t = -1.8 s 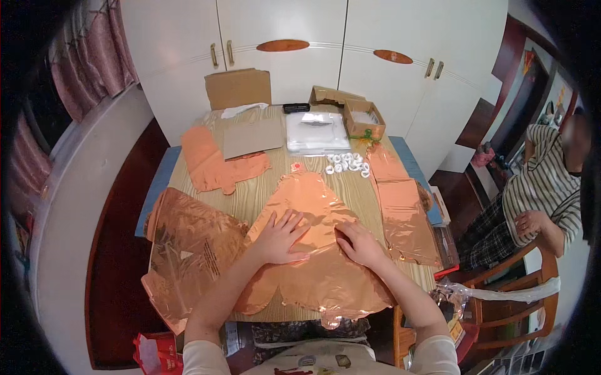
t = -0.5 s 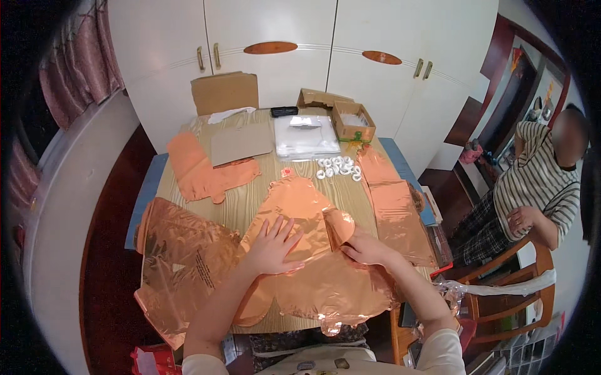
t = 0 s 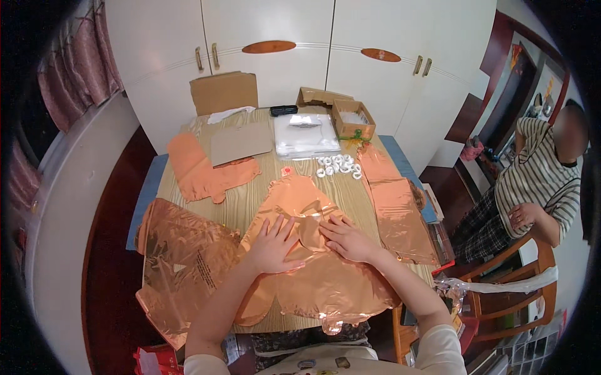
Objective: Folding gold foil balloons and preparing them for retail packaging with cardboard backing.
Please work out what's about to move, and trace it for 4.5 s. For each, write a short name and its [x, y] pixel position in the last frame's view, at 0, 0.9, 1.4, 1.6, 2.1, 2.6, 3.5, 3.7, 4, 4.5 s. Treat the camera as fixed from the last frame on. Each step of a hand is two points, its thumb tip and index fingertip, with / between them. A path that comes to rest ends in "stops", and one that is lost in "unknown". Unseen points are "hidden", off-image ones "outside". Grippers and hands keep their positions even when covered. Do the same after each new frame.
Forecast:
left hand: [302, 264]/[296, 233] [319, 252]/[324, 233] [316, 257]/[323, 231] [315, 256]/[325, 229] [322, 269]/[326, 227] [321, 270]/[326, 227] [323, 265]/[326, 227] [323, 267]/[326, 227] [322, 274]/[327, 227] [319, 278]/[326, 227]
right hand: [328, 245]/[321, 226] [326, 256]/[318, 211] [324, 263]/[321, 215] [328, 290]/[322, 255] [360, 338]/[364, 330] [363, 307]/[355, 303] [322, 320]/[312, 297] [318, 322]/[307, 300] [315, 322]/[305, 303] [313, 324]/[302, 305]

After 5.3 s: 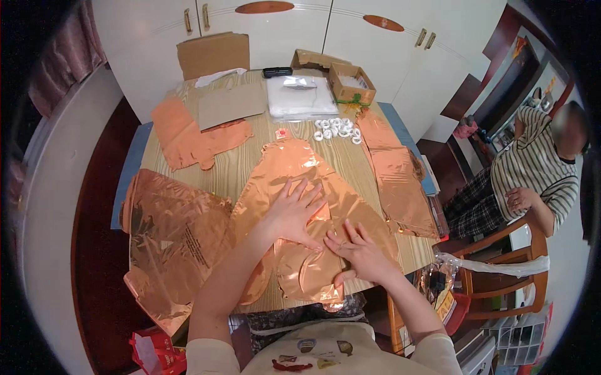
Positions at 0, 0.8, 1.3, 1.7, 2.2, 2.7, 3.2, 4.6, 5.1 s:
right hand: [336, 285]/[328, 238] [346, 302]/[336, 288] [338, 280]/[333, 262] [336, 276]/[333, 233] [334, 275]/[328, 231] [332, 269]/[324, 230] [370, 241]/[385, 226] [316, 245]/[310, 230] [347, 251]/[333, 239]

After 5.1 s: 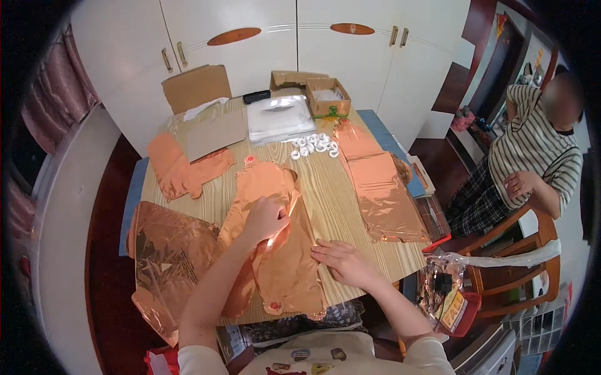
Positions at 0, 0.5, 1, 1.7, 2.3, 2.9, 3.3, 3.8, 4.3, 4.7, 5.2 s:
left hand: [286, 219]/[281, 219] [301, 202]/[289, 204] [292, 181]/[289, 179] [307, 248]/[296, 213] [308, 252]/[293, 216] [307, 253]/[298, 217] [306, 253]/[299, 217] [305, 256]/[298, 219] [318, 266]/[315, 237] [315, 247]/[304, 213] [306, 224]/[290, 178]

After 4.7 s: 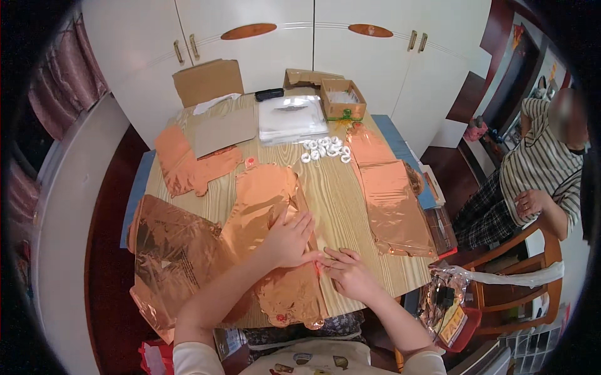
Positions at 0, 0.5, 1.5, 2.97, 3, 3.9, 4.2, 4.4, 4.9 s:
rose-gold foil balloon bundle: [277, 244] [275, 244] [275, 244] [283, 252] [284, 252] [293, 252] [291, 253] [288, 253] [284, 254]
left hand: [319, 254]/[310, 219] [312, 229]/[298, 181] [318, 239]/[302, 199] [260, 266]/[252, 234] [261, 266]/[253, 234] [276, 269]/[267, 236] [278, 269]/[268, 237] [278, 269]/[269, 237] [220, 328]/[224, 332]
right hand: [335, 276]/[322, 266] [334, 275]/[322, 267] [335, 276]/[324, 268] [318, 231]/[321, 210] [317, 231]/[321, 210] [311, 234]/[319, 208] [295, 247]/[303, 216] [289, 255]/[296, 223] [289, 260]/[295, 223]

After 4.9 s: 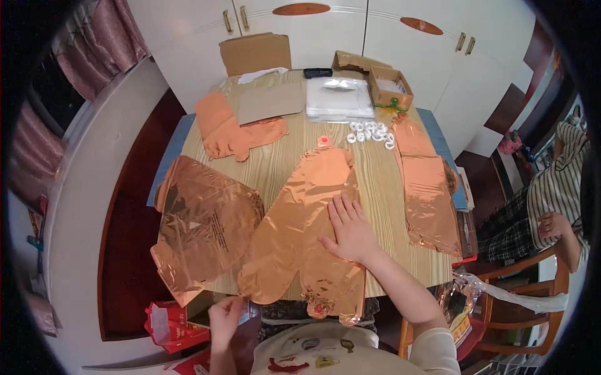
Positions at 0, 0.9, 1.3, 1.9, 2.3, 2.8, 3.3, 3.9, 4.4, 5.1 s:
rose-gold foil balloon bundle: [317, 230] [330, 227] stops
left hand: [239, 297]/[242, 301] [351, 287]/[343, 283] [324, 256]/[322, 239] [314, 222]/[311, 189] [310, 213]/[302, 177] [313, 213]/[301, 175] [314, 213]/[301, 175] [312, 214]/[301, 178] [314, 221]/[310, 185] [306, 267]/[308, 214]
right hand: [322, 237]/[334, 201] [335, 225]/[334, 208] [336, 234]/[328, 228] [336, 234]/[327, 231] [336, 234]/[328, 231] [346, 176]/[350, 163] [344, 177]/[349, 163] [329, 209]/[327, 189] [321, 262]/[314, 238] [322, 263]/[318, 240]

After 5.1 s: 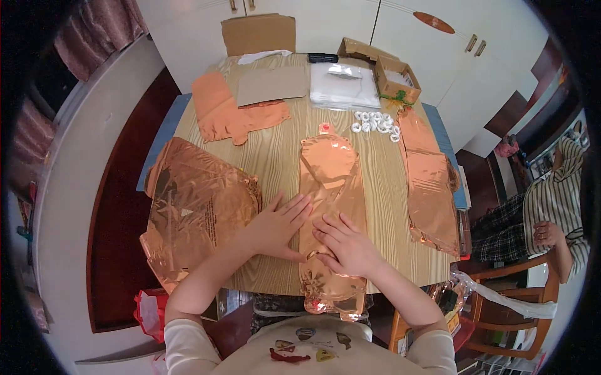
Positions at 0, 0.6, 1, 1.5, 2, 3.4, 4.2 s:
left hand: [304, 259]/[308, 203] [321, 240]/[318, 192] [314, 206]/[301, 158] unknown
right hand: [321, 256]/[318, 231] [320, 256]/[317, 233] [320, 257]/[316, 234] [309, 257]/[297, 238] [318, 288]/[303, 274] [346, 212]/[341, 194] [349, 165]/[350, 148]

